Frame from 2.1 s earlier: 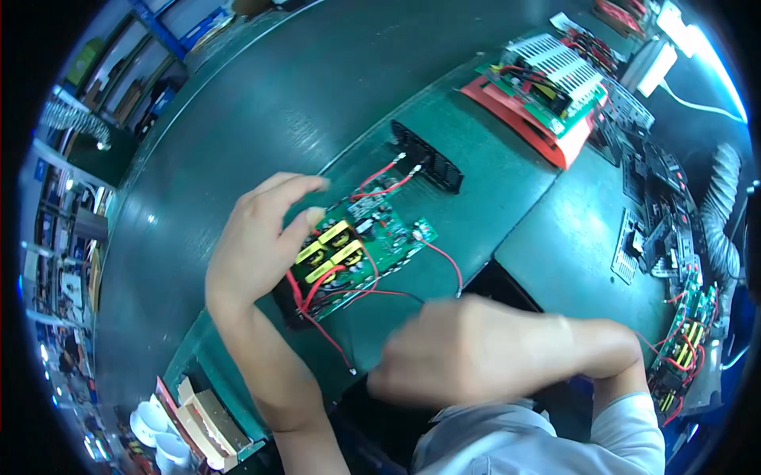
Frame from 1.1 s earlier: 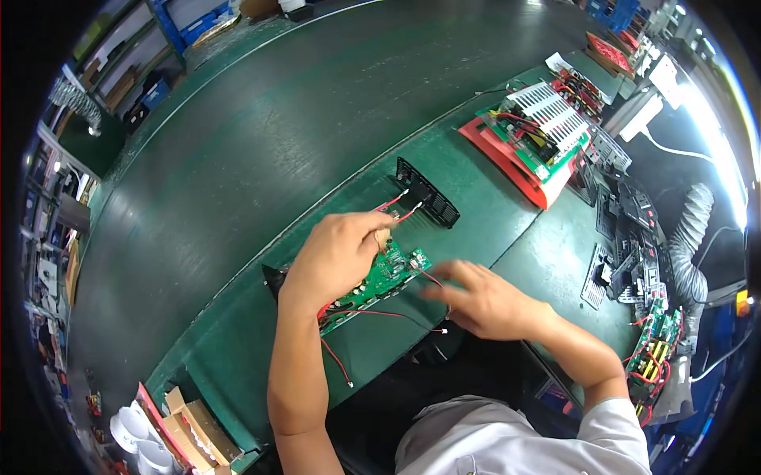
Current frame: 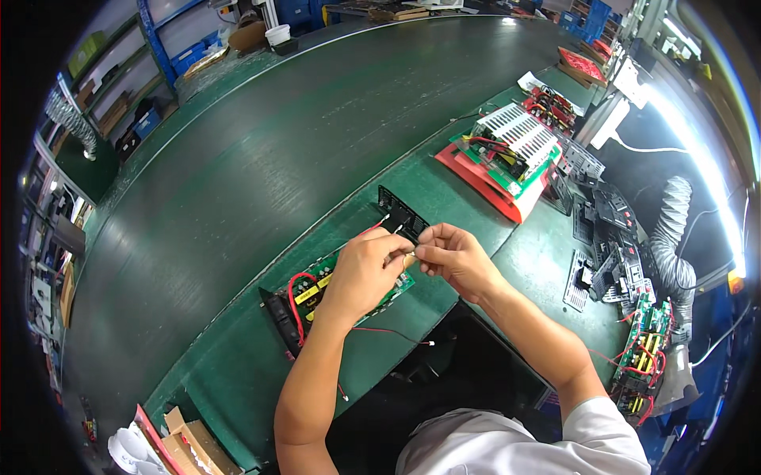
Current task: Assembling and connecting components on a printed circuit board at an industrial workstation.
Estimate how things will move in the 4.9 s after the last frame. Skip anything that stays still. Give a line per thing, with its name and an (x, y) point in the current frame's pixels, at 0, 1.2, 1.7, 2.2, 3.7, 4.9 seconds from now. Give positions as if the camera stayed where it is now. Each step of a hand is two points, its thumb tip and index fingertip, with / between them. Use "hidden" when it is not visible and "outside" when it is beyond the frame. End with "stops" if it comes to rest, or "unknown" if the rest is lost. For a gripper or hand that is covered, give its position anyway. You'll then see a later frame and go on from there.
black vented end panel: (403, 214) (392, 244) (390, 242) (387, 244) (407, 239) (390, 248)
short red connector wire: (410, 255) (371, 258) (370, 259) (367, 260) (400, 248) (367, 261)
left hand: (406, 260)/(407, 248) (359, 243)/(361, 232) (358, 242)/(358, 233) (358, 242)/(356, 236) (393, 248)/(393, 239) (357, 242)/(360, 231)
right hand: (420, 249)/(420, 240) (405, 260)/(394, 226) (402, 261)/(391, 228) (400, 266)/(391, 230) (409, 244)/(407, 244) (410, 268)/(386, 223)

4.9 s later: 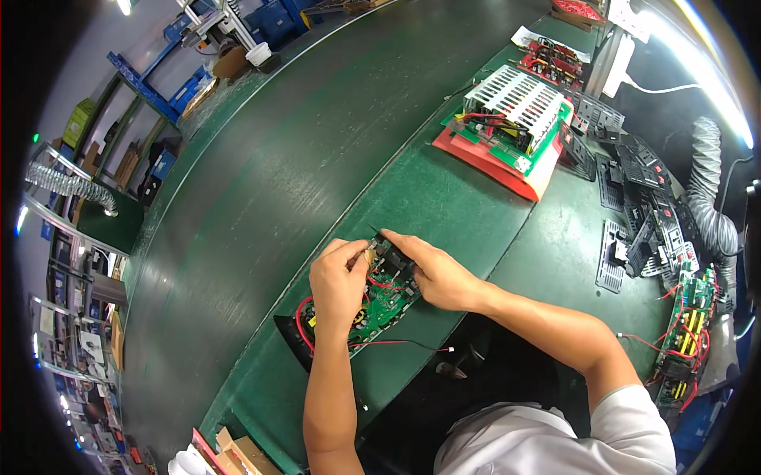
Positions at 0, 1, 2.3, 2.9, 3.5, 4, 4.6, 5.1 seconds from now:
black vented end panel: (396, 255) (395, 255) (401, 237) stops
red and black wire with white plug: (404, 341) (404, 341) (393, 337) (391, 348) (376, 326) (390, 323) (379, 302) (389, 305)
thin red wire with white plug: (361, 403) (361, 403) (361, 403) (354, 381) (367, 363) (342, 364) stops
left hand: (361, 256)/(363, 243) (363, 253)/(363, 243) (254, 276)/(241, 258) (369, 390)/(368, 380) (389, 349)/(374, 333) (395, 347)/(385, 337) (406, 349)/(396, 334) (405, 350)/(397, 333)
right hand: (420, 273)/(385, 232) (418, 274)/(385, 230) (448, 362)/(445, 341) (431, 368)/(427, 366) (386, 337)/(385, 335) (399, 342)/(404, 339) (407, 281)/(402, 273) (420, 283)/(414, 277)

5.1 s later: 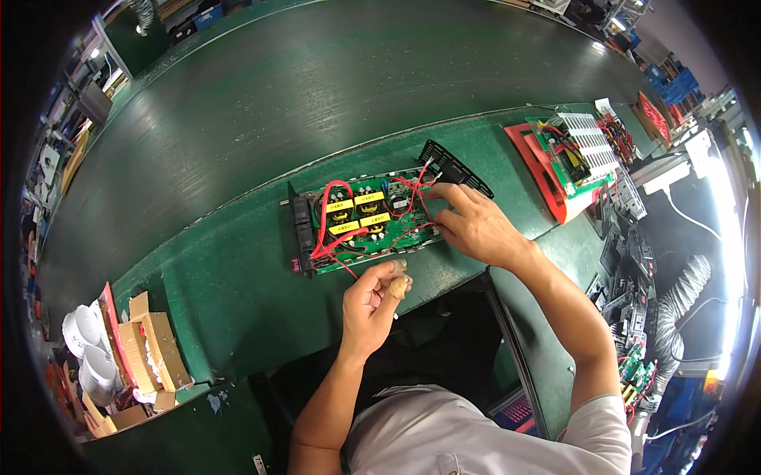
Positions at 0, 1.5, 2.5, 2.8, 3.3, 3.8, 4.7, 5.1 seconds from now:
thin red wire with white plug: (346, 267) (383, 256) (376, 267) (394, 233) (390, 232) (333, 178) (347, 203) (347, 197)
thin fan lead with white plug: hidden hidden hidden hidden hidden hidden (306, 209) (301, 167)
left hand: (403, 286)/(400, 265) (381, 297)/(358, 274) (376, 289)/(363, 267) (384, 292)/(366, 263) (393, 295)/(384, 273) (313, 209)/(312, 195) (290, 219)/(293, 212) (281, 205)/(288, 191)
right hand: (444, 230)/(445, 221) (385, 272)/(377, 280) (390, 286)/(390, 291) (420, 250)/(418, 241) (428, 242)/(423, 232) (329, 161)/(328, 170) (361, 203)/(358, 196) (353, 194)/(343, 182)

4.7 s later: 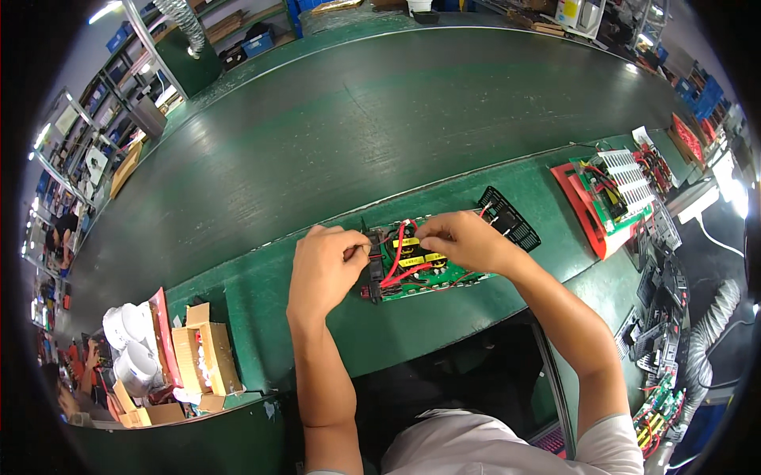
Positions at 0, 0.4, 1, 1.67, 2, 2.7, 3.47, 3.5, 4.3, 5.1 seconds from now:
thin red wire with white plug: (413, 240) (413, 235) hidden hidden hidden (450, 250) (451, 281) (451, 280) (452, 283) (465, 256)
thin fan lead with white plug: (376, 243) (374, 206) (380, 247) (383, 243) (381, 242) hidden hidden hidden hidden hidden
left hand: (361, 252)/(364, 245) (356, 239)/(362, 227) (374, 261)/(376, 254) (386, 261)/(387, 253) (383, 261)/(382, 250) (479, 298)/(471, 270) (459, 326)/(449, 295) (458, 325)/(450, 295) (453, 319)/(442, 294) (461, 320)/(453, 306)
right hand: (425, 241)/(422, 233) (418, 232)/(409, 220) (419, 241)/(414, 232) (404, 261)/(400, 252) (402, 256)/(403, 252) (511, 269)/(513, 262) (464, 306)/(463, 310) (466, 302)/(465, 307) (464, 315)/(466, 313) (498, 268)/(497, 261)

